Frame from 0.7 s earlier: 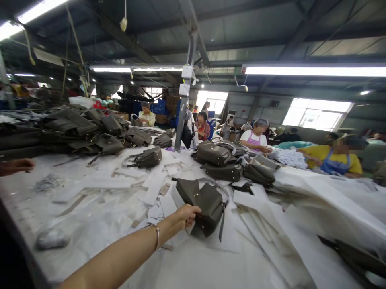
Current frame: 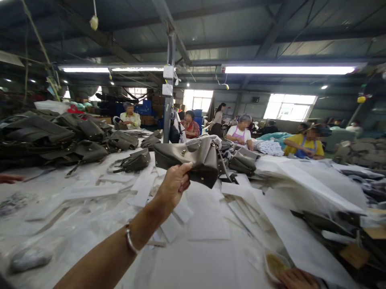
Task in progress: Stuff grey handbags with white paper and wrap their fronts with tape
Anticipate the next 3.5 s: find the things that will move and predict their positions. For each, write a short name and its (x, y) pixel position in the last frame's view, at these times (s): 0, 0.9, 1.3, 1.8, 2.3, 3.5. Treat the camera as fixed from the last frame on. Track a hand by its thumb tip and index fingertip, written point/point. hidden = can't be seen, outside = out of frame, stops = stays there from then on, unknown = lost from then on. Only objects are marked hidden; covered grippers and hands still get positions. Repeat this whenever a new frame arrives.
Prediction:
grey handbag with gold clasp: (188, 161) (222, 274) (218, 271) (202, 275) (205, 267) (201, 255)
left hand: (193, 164)/(184, 174) outside/(206, 260) (192, 275)/(197, 264) outside/(191, 278) outside/(202, 275) outside/(202, 257)

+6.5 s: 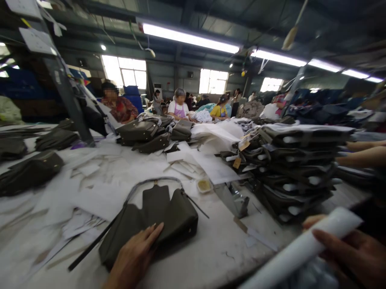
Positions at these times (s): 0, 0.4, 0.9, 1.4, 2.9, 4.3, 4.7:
grey handbag with gold clasp: (151, 225) (158, 220) (156, 220) (156, 221) (151, 229) hidden hidden
white foam roll: (305, 250) (159, 259) (164, 249) hidden outside stops
white wrapping paper sheet: (118, 186) (118, 186) (118, 186) (118, 186) (118, 186) (141, 173) (134, 173)
left hand: (148, 243)/(163, 224) (149, 242)/(169, 223) (164, 250)/(168, 227) (162, 243)/(170, 229) (191, 246)/(190, 224) unknown
right hand: (305, 218)/(302, 220) (187, 241)/(192, 242) (183, 233)/(189, 232) (186, 246)/(183, 234) (119, 217)/(118, 217) (152, 173)/(157, 162) (146, 168)/(150, 168)

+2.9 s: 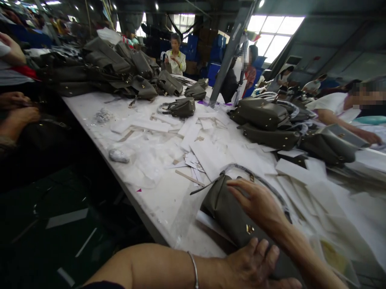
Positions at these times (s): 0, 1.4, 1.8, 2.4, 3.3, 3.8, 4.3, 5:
grey handbag with gold clasp: (247, 225) hidden hidden (249, 224) (242, 214) (241, 213) (252, 213) (253, 218)
white wrapping paper sheet: (238, 158) (241, 157) (238, 153) (250, 173) (291, 240) (281, 240) (270, 234) (260, 217)
right hand: (232, 188)/(227, 184) (251, 162)/(261, 155) (251, 154)/(252, 156) unknown

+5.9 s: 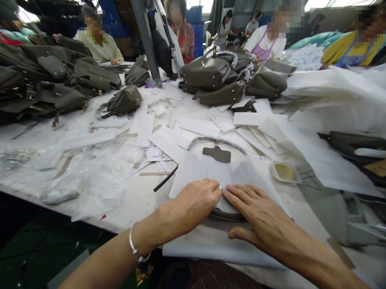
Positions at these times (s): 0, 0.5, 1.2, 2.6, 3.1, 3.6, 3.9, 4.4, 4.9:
grey handbag with gold clasp: (217, 186) (217, 186) (215, 194) (214, 184) (211, 182) (209, 180) (210, 181) (213, 181) (213, 185)
white wrapping paper sheet: (222, 181) (222, 179) (217, 187) (214, 179) (213, 178) (212, 178) (213, 179) (216, 179) (215, 183)
right hand: (230, 231)/(221, 191) (226, 188)/(218, 191) (215, 198)/(216, 203) (221, 199)/(211, 191) unknown

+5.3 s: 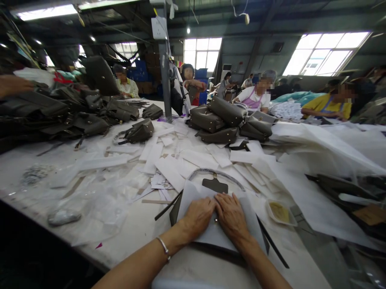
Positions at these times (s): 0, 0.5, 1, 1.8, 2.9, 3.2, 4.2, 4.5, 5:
grey handbag with gold clasp: (214, 217) (216, 216) (216, 217) (215, 220) (217, 222) (216, 222) (216, 220) (215, 218) (220, 222)
white foam roll: (208, 284) (208, 284) (208, 284) (208, 284) (208, 284) (208, 284) (208, 284) (208, 284) (216, 278)
white wrapping paper sheet: (217, 218) (218, 219) (218, 219) (218, 224) (220, 226) (220, 226) (219, 219) stops
left hand: (211, 207)/(213, 207) (218, 209)/(210, 198) (218, 208)/(209, 199) (206, 205)/(216, 203) (216, 222)/(219, 228) (218, 244)/(222, 231) (221, 251)/(219, 235) (221, 253)/(225, 237) (221, 247)/(224, 248)
right hand: (217, 202)/(214, 196) (217, 199)/(220, 203) (218, 196)/(227, 185) (220, 198)/(225, 206) (219, 202)/(224, 208) (218, 202)/(222, 207) (216, 222)/(217, 225) (230, 229)/(225, 226) outside/(232, 274)

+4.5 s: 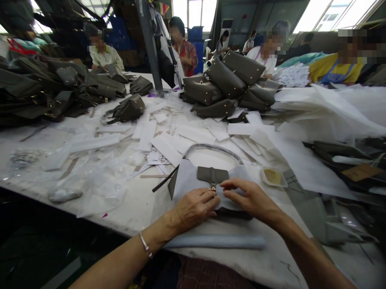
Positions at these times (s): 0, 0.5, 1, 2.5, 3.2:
grey handbag with gold clasp: (211, 187) (215, 190) (216, 187) (209, 178) (206, 179)
white foam roll: (212, 241) (211, 233) (211, 208) (205, 183) (192, 193)
left hand: (216, 214)/(220, 201) (216, 209)/(219, 210) (223, 205)/(226, 200) (211, 186)/(221, 179) (215, 200)/(223, 193)
right hand: (225, 195)/(220, 193) (235, 238)/(226, 229) (240, 216)/(234, 213) (230, 189)/(224, 178) (261, 185)/(262, 173)

